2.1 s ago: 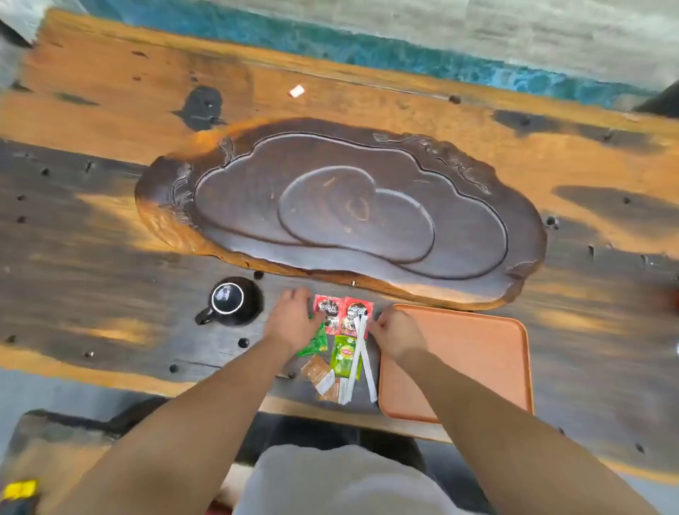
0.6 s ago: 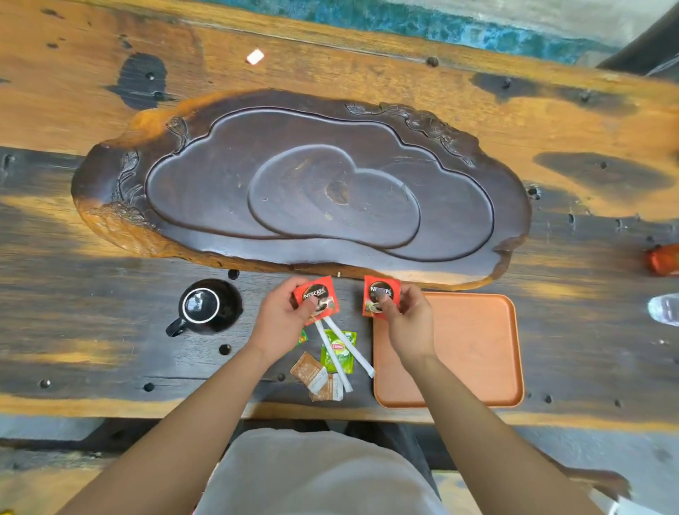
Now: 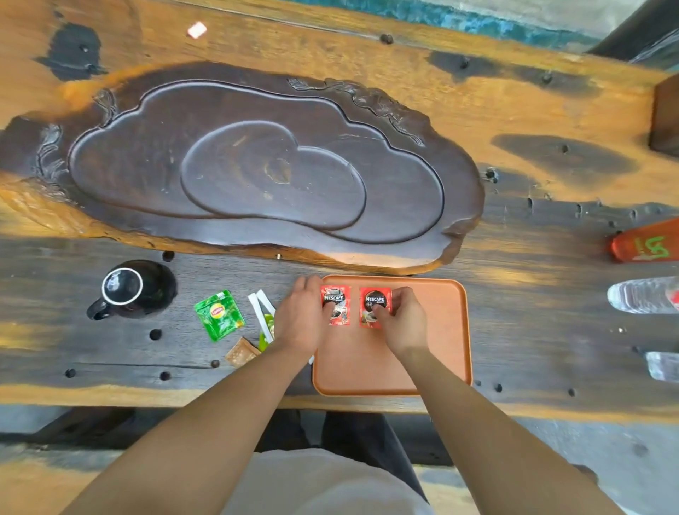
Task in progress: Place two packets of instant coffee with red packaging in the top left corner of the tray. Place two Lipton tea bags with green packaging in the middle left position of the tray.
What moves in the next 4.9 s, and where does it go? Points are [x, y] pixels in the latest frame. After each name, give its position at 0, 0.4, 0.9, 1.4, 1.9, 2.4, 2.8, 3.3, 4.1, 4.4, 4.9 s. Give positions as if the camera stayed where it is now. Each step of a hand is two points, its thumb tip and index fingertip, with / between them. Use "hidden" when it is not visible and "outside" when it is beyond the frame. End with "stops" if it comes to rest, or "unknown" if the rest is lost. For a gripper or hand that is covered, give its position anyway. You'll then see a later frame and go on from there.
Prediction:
dark green Lipton tea bag: [220, 314] [220, 314] [220, 314] [220, 314] [220, 314] [206, 317] [206, 314] [163, 298] [334, 347] [340, 351] [338, 345]
light green Lipton tea bag: [267, 330] [267, 330] [267, 330] [267, 330] [267, 330] [267, 331] [260, 325] [278, 307] [371, 348] stops
left hand: [332, 303]/[321, 286] [335, 316]/[335, 292] [336, 310]/[335, 287] [310, 315]/[305, 292] [215, 325]/[199, 301] [220, 323]/[205, 306] [218, 323]/[206, 303] [179, 301]/[168, 290] [336, 342]/[327, 327] [338, 356]/[331, 326] [336, 356]/[330, 330]
right hand: [377, 309]/[387, 303] [380, 323]/[382, 295] [375, 317]/[376, 290] [372, 317]/[376, 294] [282, 324]/[289, 314] [258, 348]/[291, 314] [246, 322]/[277, 302] [299, 297]/[292, 300] [389, 340]/[388, 333] [378, 361]/[388, 338] [374, 362]/[381, 333]

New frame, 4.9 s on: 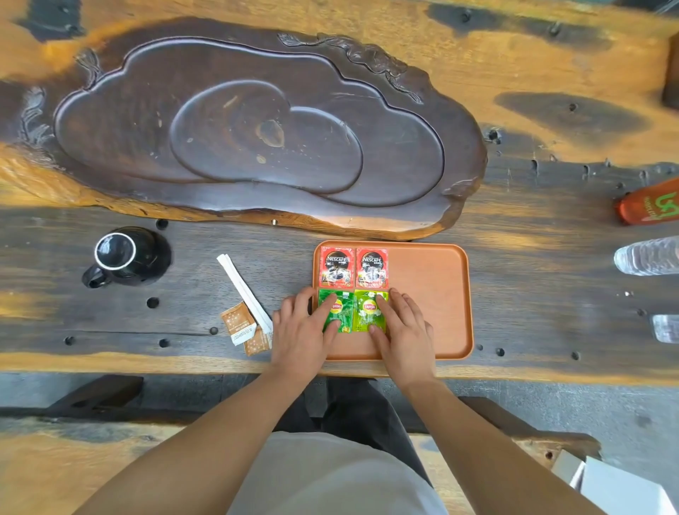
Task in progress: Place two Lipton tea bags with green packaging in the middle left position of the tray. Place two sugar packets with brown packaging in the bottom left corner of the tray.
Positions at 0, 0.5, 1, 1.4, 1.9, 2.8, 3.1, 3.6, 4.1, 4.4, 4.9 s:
brown sugar packet: [239, 322] [239, 322] [239, 322] [239, 323] [214, 332] [342, 344] [343, 344] [343, 344] [343, 346] [342, 344] [337, 342]
brown sugar packet: [257, 341] [257, 341] [256, 342] [255, 343] [258, 336] [376, 341] [373, 344] stops
left hand: [335, 321]/[329, 297] [335, 319]/[330, 296] [284, 314]/[274, 296] [242, 329]/[231, 309] [217, 335]/[213, 329] [338, 340]/[335, 335] [337, 340]/[336, 329] [340, 345]/[338, 330] [340, 340]/[336, 304] [338, 343]/[334, 308] [287, 313]/[278, 292]
right hand: [374, 327]/[380, 299] [374, 326]/[380, 297] [352, 313]/[358, 293] [250, 338]/[280, 328] [251, 342]/[267, 334] [385, 337]/[378, 334] [383, 343]/[379, 334] [374, 351]/[377, 333] [365, 343]/[369, 305] [365, 344]/[370, 305] [340, 326]/[343, 300]

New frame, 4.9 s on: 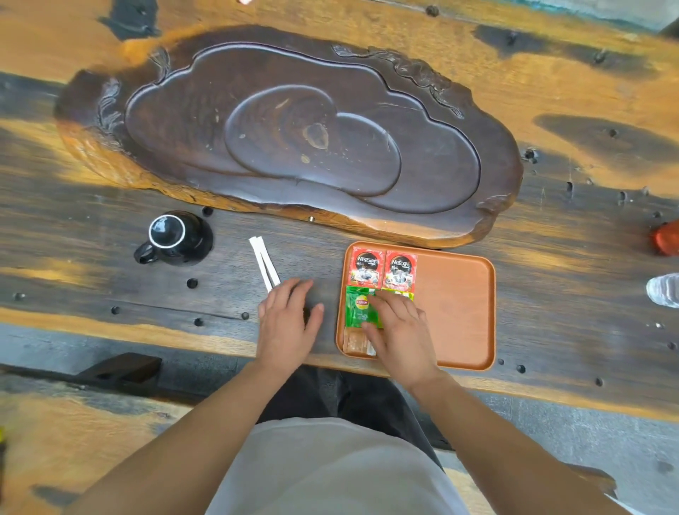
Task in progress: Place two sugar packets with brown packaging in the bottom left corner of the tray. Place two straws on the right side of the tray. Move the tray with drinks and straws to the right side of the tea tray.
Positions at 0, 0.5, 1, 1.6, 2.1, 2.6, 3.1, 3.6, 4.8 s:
white paper-wrapped straw: [264, 276] [264, 276] [245, 269] [277, 263] [432, 301] [438, 308] [439, 160] stops
white paper-wrapped straw: [274, 274] [274, 274] [268, 267] [323, 252] [465, 305] [459, 310] [460, 168] stops
orange rectangular plastic tray: [417, 306] [417, 306] [417, 306] [417, 306] [417, 306] [417, 306] [417, 306] [417, 307] [414, 193]
left hand: [318, 305]/[310, 285] [263, 281]/[252, 283] [250, 283]/[244, 283] [279, 272]/[275, 268] [428, 312]/[429, 310] [432, 314]/[438, 315] [428, 309]/[426, 315] [336, 312]/[335, 307] [317, 194]/[321, 193]
right hand: [366, 323]/[370, 299] [277, 287]/[294, 282] [277, 284]/[283, 275] [326, 271]/[324, 273] [468, 322]/[464, 327] [467, 323]/[464, 325] [486, 321]/[488, 326] [497, 326]/[494, 318] [504, 227]/[500, 216]

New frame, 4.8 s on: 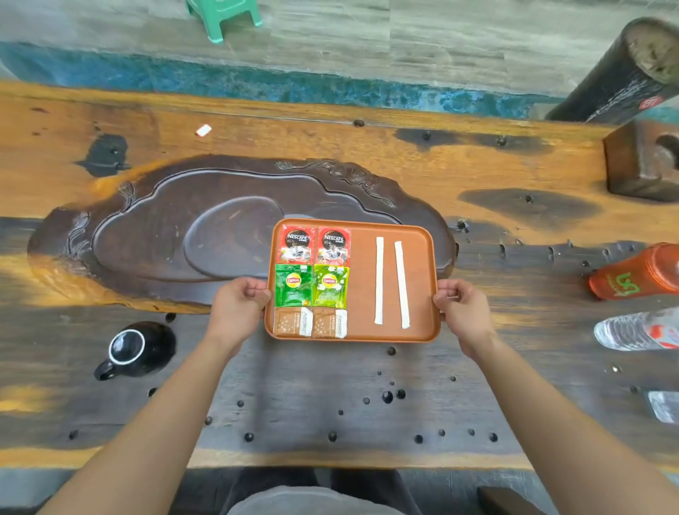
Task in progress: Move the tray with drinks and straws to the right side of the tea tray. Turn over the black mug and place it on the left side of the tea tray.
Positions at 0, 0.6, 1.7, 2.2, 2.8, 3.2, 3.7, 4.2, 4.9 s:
orange rectangular plastic tray: [353, 281] [353, 243] stops
black mug with white interior: [140, 348] [140, 348] [140, 348] [143, 348] [150, 350] [145, 340] [160, 354] [150, 345] [147, 344]
left hand: [266, 294]/[269, 292] [278, 249]/[281, 247] [225, 292]/[225, 286] [153, 362]/[110, 335] [154, 371]/[119, 332] [150, 352]/[117, 327] [126, 333]/[148, 345] [102, 326]/[123, 344] [105, 359]/[108, 362]
right hand: [440, 301]/[435, 291] [434, 258]/[427, 254] [304, 298]/[314, 277] [212, 284]/[241, 248] stops

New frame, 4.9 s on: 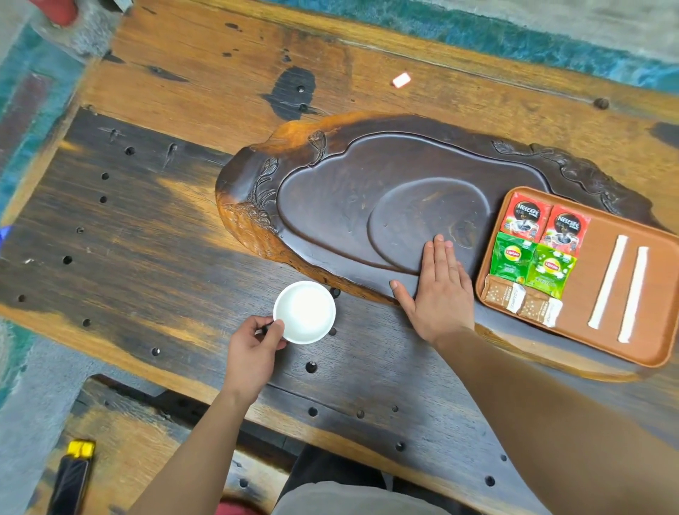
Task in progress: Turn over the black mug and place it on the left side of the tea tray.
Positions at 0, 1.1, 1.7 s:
black mug with white interior: [304, 312] [463, 217] [467, 214]
left hand: [279, 324]/[279, 327] [430, 211]/[426, 216] [437, 207]/[432, 206]
right hand: [398, 277]/[434, 245] [453, 250]/[491, 201] [458, 250]/[496, 198]

